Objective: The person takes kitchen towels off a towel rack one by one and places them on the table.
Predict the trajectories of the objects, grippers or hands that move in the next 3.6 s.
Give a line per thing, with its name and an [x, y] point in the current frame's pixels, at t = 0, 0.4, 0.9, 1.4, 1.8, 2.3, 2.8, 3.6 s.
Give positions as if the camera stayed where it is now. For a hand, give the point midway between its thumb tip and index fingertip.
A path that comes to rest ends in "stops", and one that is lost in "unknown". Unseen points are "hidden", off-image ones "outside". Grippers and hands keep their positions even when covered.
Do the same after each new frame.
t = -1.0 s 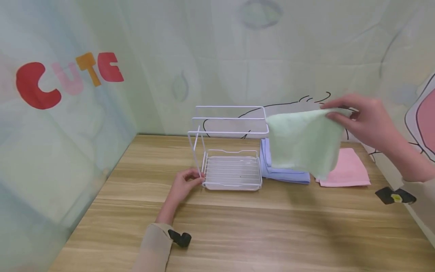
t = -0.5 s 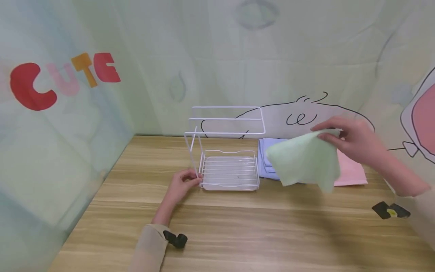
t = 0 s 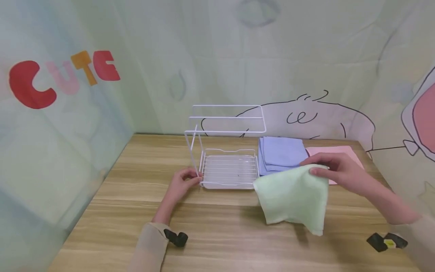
light green towel: [294, 196] [293, 208] [293, 208] [294, 209] [296, 207] [296, 208] [296, 208] hidden
right hand: [296, 167] [290, 175] [294, 178] [299, 181] stops

